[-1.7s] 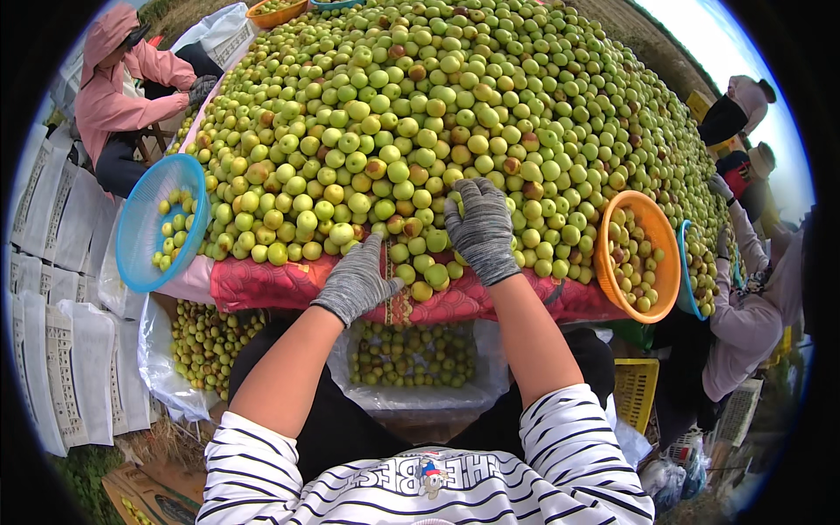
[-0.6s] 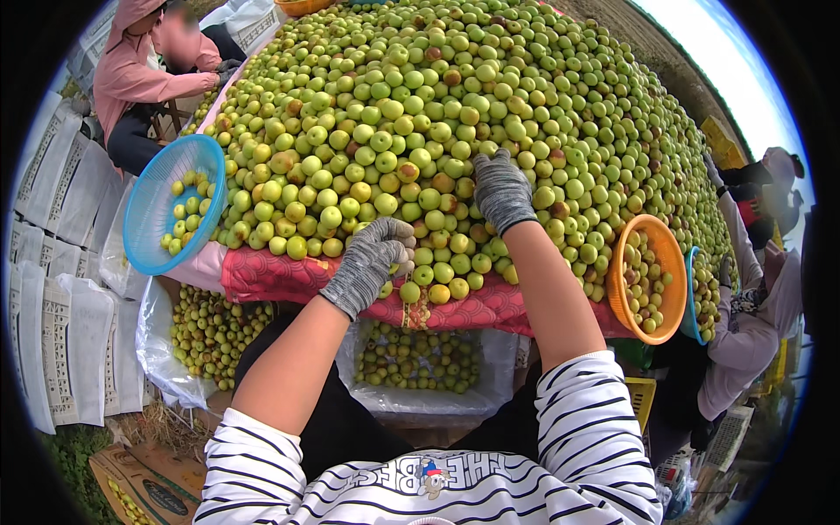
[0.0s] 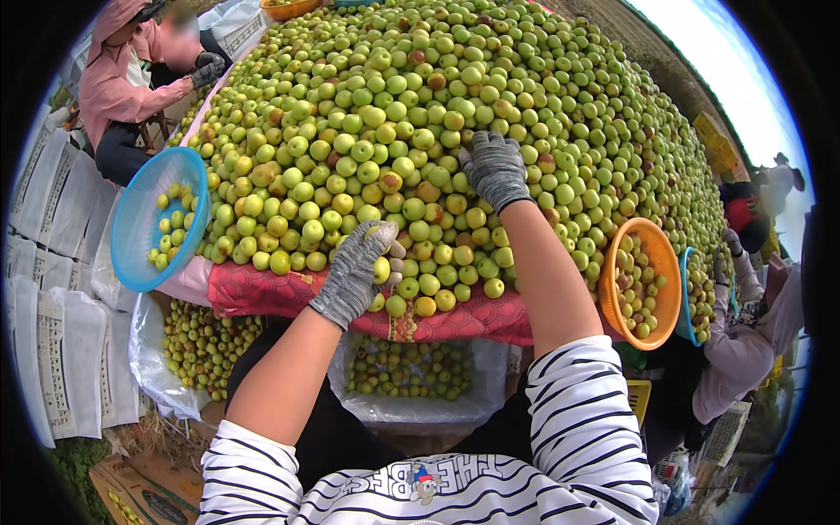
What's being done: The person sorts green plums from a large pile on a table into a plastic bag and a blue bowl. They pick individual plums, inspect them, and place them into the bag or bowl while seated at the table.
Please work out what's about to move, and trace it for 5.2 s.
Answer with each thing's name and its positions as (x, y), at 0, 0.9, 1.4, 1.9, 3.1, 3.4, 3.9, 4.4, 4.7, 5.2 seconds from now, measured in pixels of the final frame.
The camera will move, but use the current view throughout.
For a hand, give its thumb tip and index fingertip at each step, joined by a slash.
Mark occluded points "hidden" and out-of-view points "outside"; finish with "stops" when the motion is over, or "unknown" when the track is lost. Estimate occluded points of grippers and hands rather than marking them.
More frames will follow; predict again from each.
few yellow-green plums: (381, 266) (370, 260) (358, 265) (363, 266) hidden hidden hidden hidden hidden hidden
handful of green plums: hidden hidden hidden hidden (398, 284) (422, 287) (433, 286) (425, 370) hidden hidden
left hand: (388, 230)/(392, 232) (375, 223)/(377, 226) (356, 222)/(363, 228) (340, 225)/(360, 214) (264, 228)/(271, 211) (408, 338)/(381, 263) (430, 332)/(427, 257) (405, 403)/(425, 344) (366, 281)/(346, 225) (382, 296)/(368, 225)
right hand: (460, 155)/(479, 143) (488, 149)/(503, 133) (436, 211)/(446, 193) (390, 225)/(383, 208) (457, 319)/(490, 280) (438, 314)/(476, 263) (444, 312)/(439, 264) (452, 348)/(422, 344) (446, 337)/(465, 304) (418, 297)/(447, 244)

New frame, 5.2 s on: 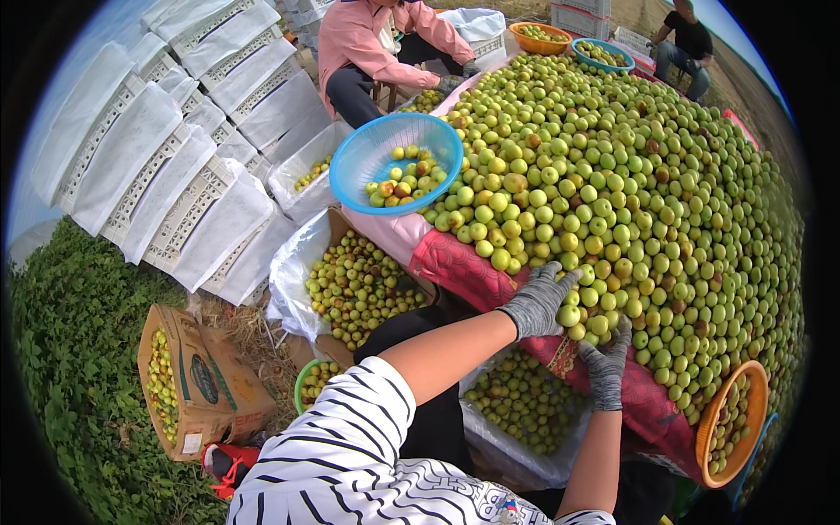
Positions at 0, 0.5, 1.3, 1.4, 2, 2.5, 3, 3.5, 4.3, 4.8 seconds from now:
handful of green plums: (589, 312) (581, 321) (581, 326) (578, 339) hidden hidden hidden hidden hidden hidden
handful of green plums: hidden hidden hidden hidden (608, 302) (609, 304) (601, 323) (565, 380) hidden hidden
left hand: (555, 331)/(574, 268) (555, 338)/(576, 280) (563, 353)/(592, 295) (560, 363)/(594, 309) (563, 326)/(571, 273) (591, 325)/(596, 263) (589, 344)/(607, 287) (543, 390)/(566, 351) (378, 226)/(366, 219) (512, 280)/(510, 259)
right hand: (579, 347)/(620, 315) (592, 347)/(608, 306) (598, 315)/(596, 296) (603, 326)/(593, 311) (624, 337)/(639, 330) (638, 301)/(637, 290) (629, 311)/(617, 300) (594, 377)/(585, 364) (567, 309)/(595, 296) (553, 351)/(576, 331)

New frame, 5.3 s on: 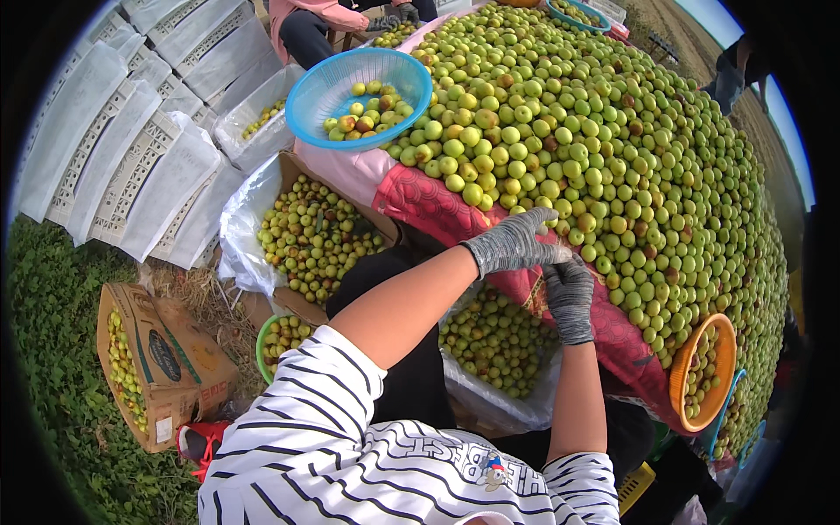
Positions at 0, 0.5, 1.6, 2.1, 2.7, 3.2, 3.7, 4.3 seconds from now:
left hand: (564, 252)/(557, 228) (516, 177)/(524, 176) (579, 186)/(575, 135) (583, 159)/(576, 128) (588, 180)/(591, 150) (594, 189)/(598, 157) (601, 211)/(608, 182) (604, 196)/(602, 172)
right hand: (541, 263)/(547, 245) (520, 216)/(547, 177) (666, 115)/(676, 104) (635, 118)/(629, 111) (644, 169)/(636, 156) (656, 176)/(659, 163) (648, 144)/(656, 144) (638, 144)/(649, 138)

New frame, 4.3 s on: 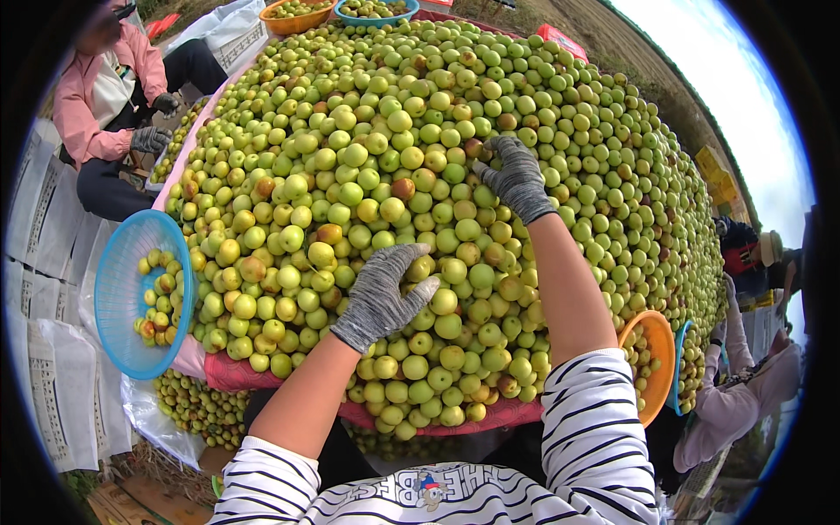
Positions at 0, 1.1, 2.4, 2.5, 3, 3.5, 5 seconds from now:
few yellowish plums: hidden hidden hidden hidden (391, 252) (373, 252) (251, 426)
left hand: (435, 285)/(424, 250) (402, 248)/(402, 250) (428, 286)/(417, 253) (425, 291)/(417, 258) (387, 238)/(397, 239) (367, 227)/(377, 225) (260, 413)/(258, 396)
right hand: (474, 163)/(487, 146) (497, 168)/(510, 152) (519, 119)/(521, 93) (520, 121)/(523, 97) (463, 80)/(481, 59) (455, 121)/(459, 102) (447, 439)/(452, 409)

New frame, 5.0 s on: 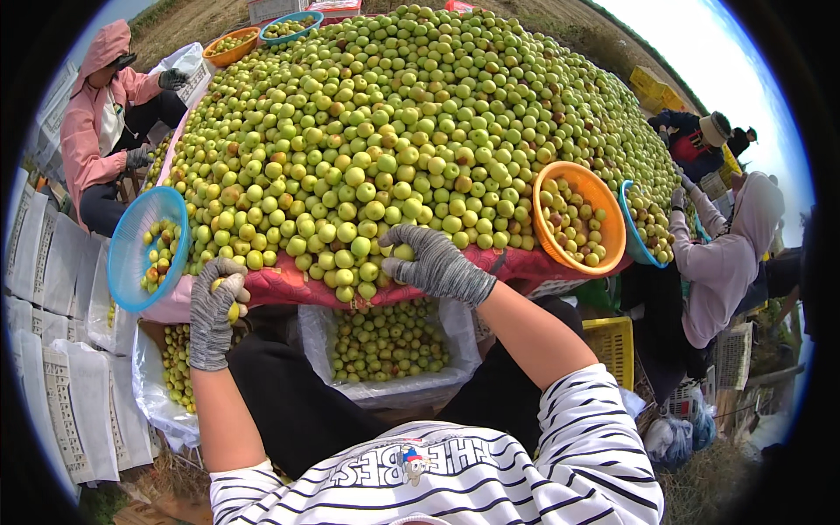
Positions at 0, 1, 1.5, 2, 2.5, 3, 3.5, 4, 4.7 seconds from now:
few red-blushed plums: (403, 253) (379, 305) (214, 247) hidden hidden hidden hidden hidden hidden
handful of green plums: hidden hidden hidden (366, 279) (381, 299) hidden hidden hidden hidden
left hand: (235, 283)/(235, 274) (391, 321)/(388, 296) (197, 240)/(210, 232) (355, 317)/(326, 269) (385, 329)/(373, 281) (361, 315)/(341, 274) (380, 310)/(370, 254) (376, 294)/(369, 269) (353, 229)/(344, 215)
right hand: (380, 262)/(384, 247) (416, 304)/(396, 295) (413, 305)/(400, 297) (396, 302)/(415, 257) (381, 319)/(382, 277) (410, 309)/(421, 277) (387, 287)/(386, 260) (411, 294)/(415, 276) (392, 262)/(385, 230)

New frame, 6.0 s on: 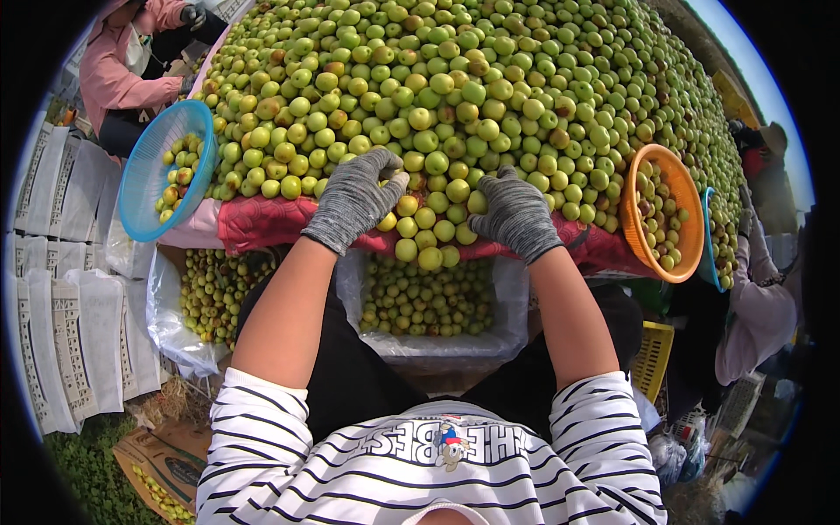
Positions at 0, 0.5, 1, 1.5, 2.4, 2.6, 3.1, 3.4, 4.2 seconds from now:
handful of yellow-green plums: (430, 230) (453, 210) (387, 211) (278, 170) hidden hidden hidden hidden hidden
handful of green plums: hidden hidden hidden (411, 206) (442, 218) (446, 227) hidden hidden hidden
left hand: (404, 178)/(397, 165) (409, 176)/(433, 181) (362, 190)/(388, 175) (257, 172)/(264, 150) (442, 254)/(421, 182) (441, 261)/(435, 192) (399, 263)/(404, 227) (378, 204)/(381, 175) (376, 214)/(378, 183)
right hand: (478, 213)/(490, 181) (471, 207)/(456, 187) (477, 211)/(453, 183) (416, 226)/(400, 236) (467, 241)/(464, 189) (476, 250)/(465, 197) (433, 314)/(436, 285) (394, 332)/(377, 312) (378, 308)/(377, 281)

